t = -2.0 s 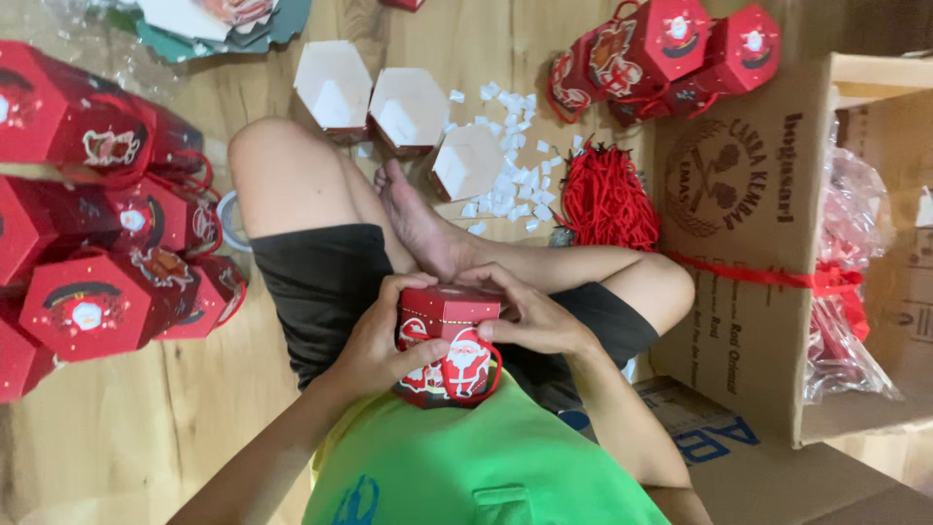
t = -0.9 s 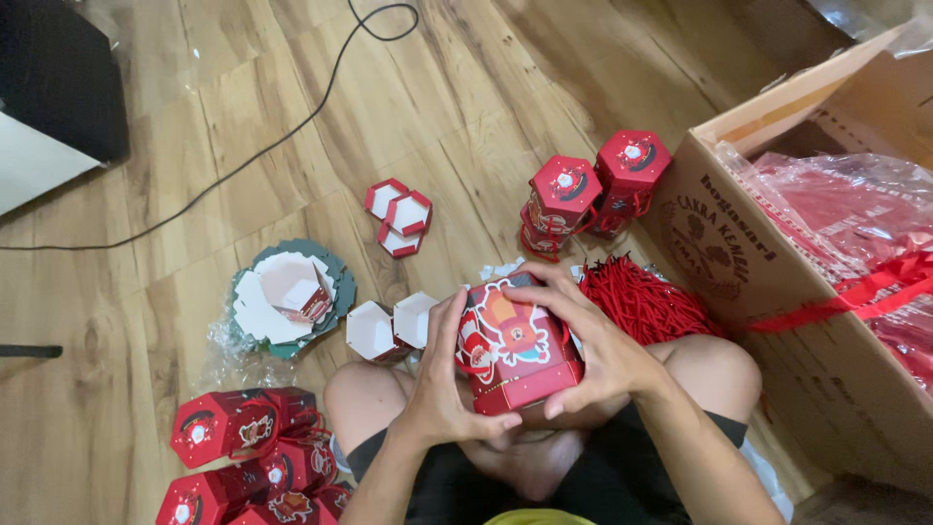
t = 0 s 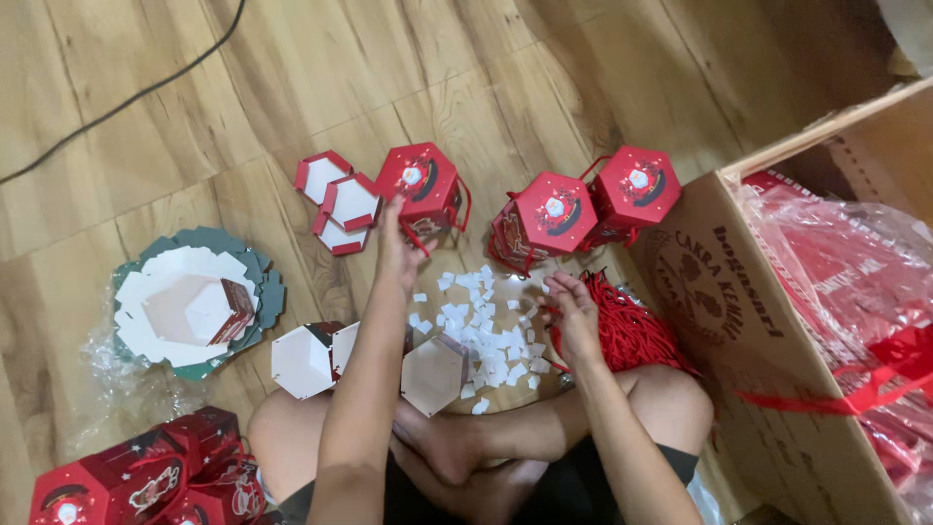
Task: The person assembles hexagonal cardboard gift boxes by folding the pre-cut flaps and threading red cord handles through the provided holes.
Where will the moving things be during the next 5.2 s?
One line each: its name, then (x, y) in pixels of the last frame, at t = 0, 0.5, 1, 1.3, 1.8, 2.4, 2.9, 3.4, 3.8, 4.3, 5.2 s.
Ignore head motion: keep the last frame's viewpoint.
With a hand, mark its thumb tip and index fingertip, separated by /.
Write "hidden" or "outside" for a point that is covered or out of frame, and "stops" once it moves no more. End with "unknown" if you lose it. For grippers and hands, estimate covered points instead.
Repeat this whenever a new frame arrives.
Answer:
red hexagonal gift box with lid and cord handle: (421, 190) (494, 181) (489, 181) (510, 175) (509, 165) (508, 176) stops
red hexagonal lid with white inside: (351, 201) (351, 201) (351, 201) (351, 201) (351, 201) (337, 205) (399, 297) (463, 456) (496, 476) (500, 492) (497, 448)
left hand: (400, 203)/(392, 205) (489, 185)/(467, 185) (484, 188)/(455, 189) (517, 177)/(487, 179) (505, 188)/(480, 184) (348, 231)/(350, 223) (415, 344)/(417, 330) (469, 521)/(455, 491) outside outside (485, 501)/(433, 414)
right hand: (557, 300)/(557, 283) (624, 271)/(613, 268) (654, 213)/(616, 224) (649, 205)/(618, 212) (641, 207)/(615, 208) (566, 343)/(560, 338) (410, 350)/(402, 324) (496, 487)/(501, 472) outside/(548, 524) outside/(541, 471) outside/(535, 519)

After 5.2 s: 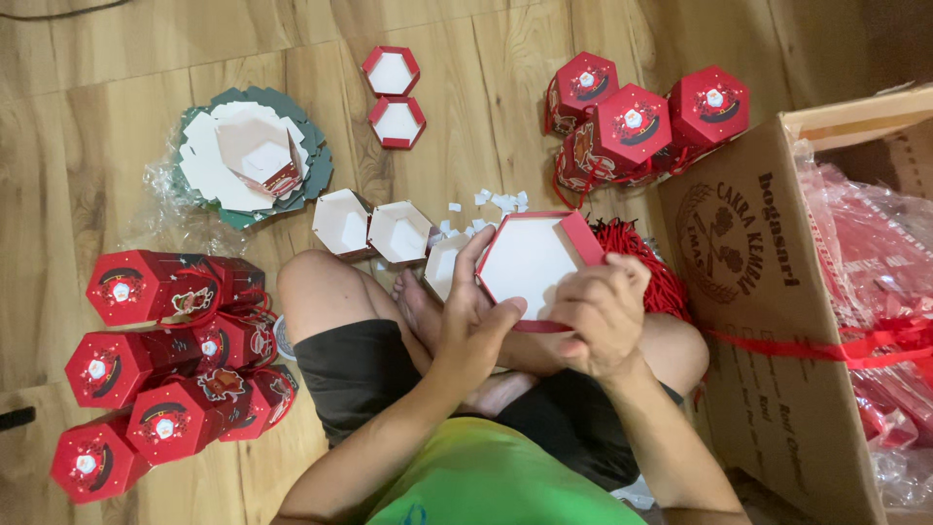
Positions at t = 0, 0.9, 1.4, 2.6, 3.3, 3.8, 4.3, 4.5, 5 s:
red hexagonal lid with white inside: (535, 268) (511, 280) (531, 282) (522, 287) stops
open red hexagonal Christmas box body: (446, 265) (446, 265) (446, 265) (468, 382) (476, 403) (472, 399) (486, 393) (494, 396) (498, 385)
left hand: (514, 310)/(484, 234) (485, 265)/(492, 236) (525, 302)/(503, 274) (483, 360)/(484, 338) (497, 392)/(501, 382) (493, 402)/(477, 398) (490, 392)/(506, 364) (518, 414)/(510, 390) (490, 386)/(491, 389)
right hand: (562, 370)/(555, 330) (538, 259)/(551, 270) (571, 309)/(568, 303) (517, 349)/(504, 334) (515, 379)/(509, 374) (503, 404)/(507, 405) (537, 385)/(537, 400) (528, 392)/(534, 406) (548, 381)/(545, 390)

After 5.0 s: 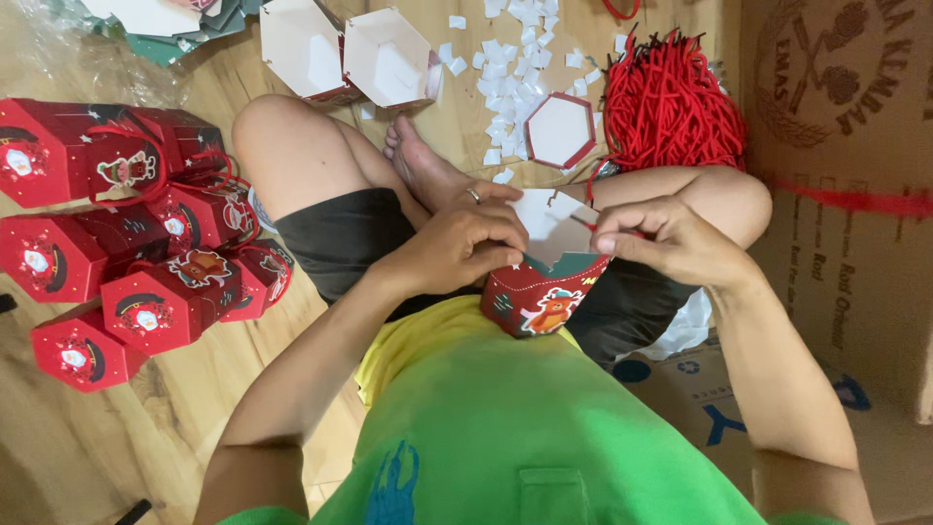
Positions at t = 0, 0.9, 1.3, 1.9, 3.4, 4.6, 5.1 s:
open red hexagonal Christmas box body: (542, 267) (540, 264) (537, 268) (538, 275) (534, 292) (534, 292) (501, 88)
left hand: (527, 265)/(526, 267) (550, 288)/(537, 283) (523, 253)/(521, 250) (549, 278)/(538, 277) (548, 276)/(547, 278) (549, 272)/(546, 275) (522, 169)/(398, 39)
right hand: (597, 254)/(593, 265) (558, 249)/(548, 259) (575, 249)/(571, 259) (565, 281)/(565, 274) (566, 279)/(570, 274) (561, 276)/(565, 287) (589, 105)/(573, 107)

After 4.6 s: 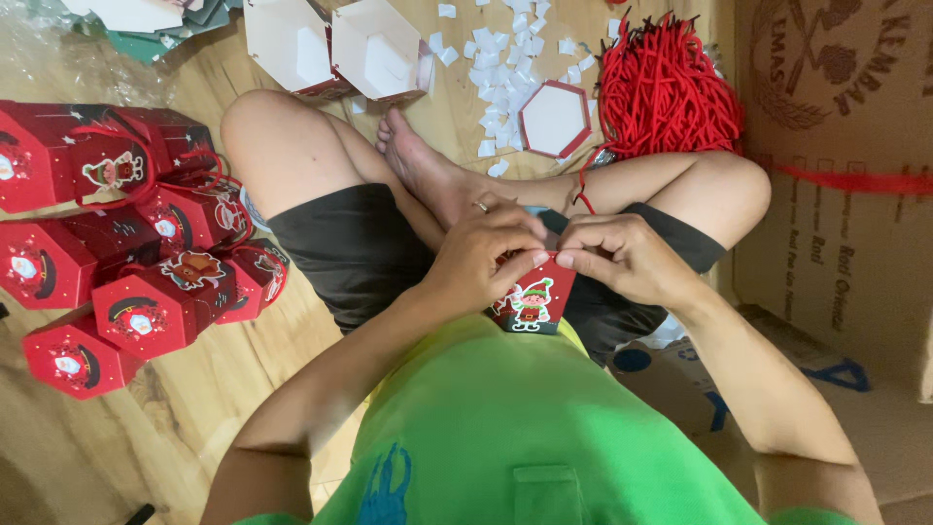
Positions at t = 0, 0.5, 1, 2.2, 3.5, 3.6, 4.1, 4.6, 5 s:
open red hexagonal Christmas box body: (532, 284) (487, 80) outside (469, 32) (471, 33) (476, 33) (447, 13) (477, 29) (488, 67)
red cord handle: hidden hidden hidden (640, 74) (563, 75) (572, 74) (561, 60) (564, 87) (555, 121)
left hand: (547, 264)/(543, 267) (516, 160)/(384, 28) (517, 84)/outside (449, 94)/(380, 34) (413, 67)/(396, 49) (426, 70)/(388, 38) (452, 97)/(352, 29) (456, 114)/(370, 25) (403, 65)/(395, 16)
right hand: (559, 267)/(563, 278) (582, 93)/(566, 95) (664, 101)/(661, 90) (664, 52)/(643, 51) (552, 66)/(539, 70) (551, 66)/(539, 71) (563, 58)/(537, 67) (576, 88)/(574, 4) (534, 59)/(500, 84)

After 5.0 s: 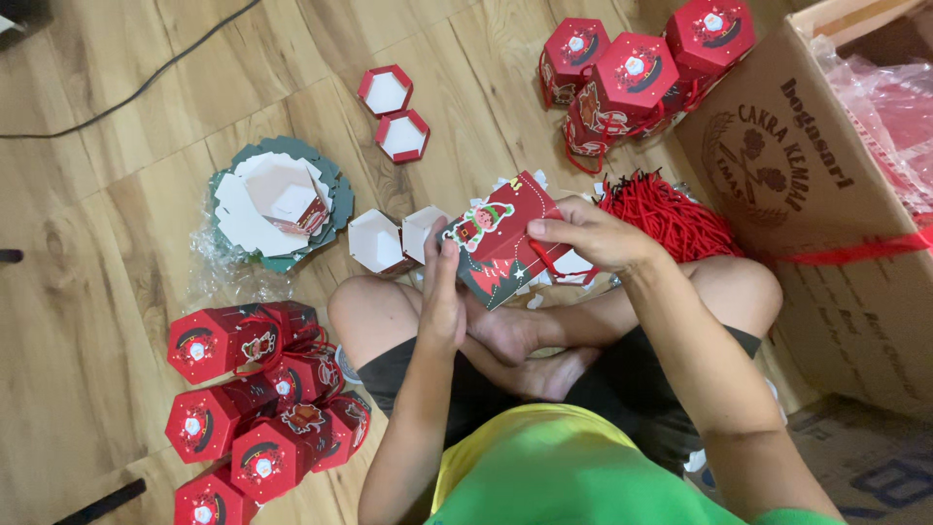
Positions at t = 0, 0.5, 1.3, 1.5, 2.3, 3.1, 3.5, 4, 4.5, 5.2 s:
open red hexagonal Christmas box body: (504, 241) (490, 242) (479, 251) (481, 253) (478, 228) (419, 214) (394, 215) (387, 220) (406, 216) (436, 200)
red cord handle: (551, 262) (519, 255) (500, 261) (501, 261) (487, 251) (465, 246) (465, 232) (299, 258) (354, 210) (479, 232)
left hand: (455, 250)/(447, 224) (469, 257)/(439, 219) (447, 258)/(442, 238) (445, 260)/(441, 239) (420, 235)/(455, 234) (356, 240)/(408, 232) (343, 243)/(387, 234) (337, 246)/(380, 237) (381, 256)/(335, 239) (471, 283)/(497, 272)
right hand: (529, 232)/(513, 249) (539, 208)/(513, 210) (527, 229)/(507, 226) (525, 225)/(499, 225) (541, 297)/(526, 259) (588, 260)/(581, 270) (615, 252)/(604, 259) (648, 243)/(651, 258) (523, 243)/(511, 246) (504, 214)/(465, 256)

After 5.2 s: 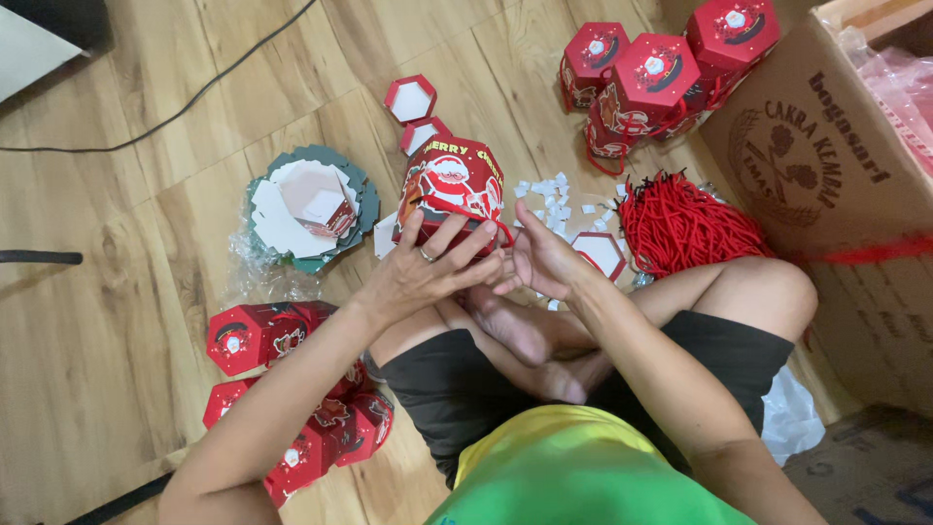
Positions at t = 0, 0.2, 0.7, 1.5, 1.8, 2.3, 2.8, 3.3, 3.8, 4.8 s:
open red hexagonal Christmas box body: (452, 194) (433, 181) (422, 177) (458, 187) (462, 192) (469, 195) (474, 197) (478, 199) (490, 206) (511, 271)
red cord handle: (496, 227) (497, 222) (541, 202) (549, 182) (563, 171) (468, 272) (482, 280) (485, 281) (489, 283) (487, 268)
left hand: (486, 274)/(510, 262) (464, 255)/(484, 246) (456, 224)/(365, 196) (404, 225)/(433, 206) (405, 227)/(440, 207) (409, 219)/(450, 212) (432, 241)/(404, 220) (442, 245)/(409, 224) (443, 238)/(438, 225) (468, 239)/(469, 225)
right hand: (520, 210)/(482, 251) (521, 236)/(511, 256) (601, 240)/(595, 217) (674, 205)/(673, 195) (704, 170)/(708, 173) (536, 244)/(531, 245) (537, 212)/(525, 214) (537, 218)/(526, 220) (585, 207)/(547, 211) (557, 306)/(562, 315)

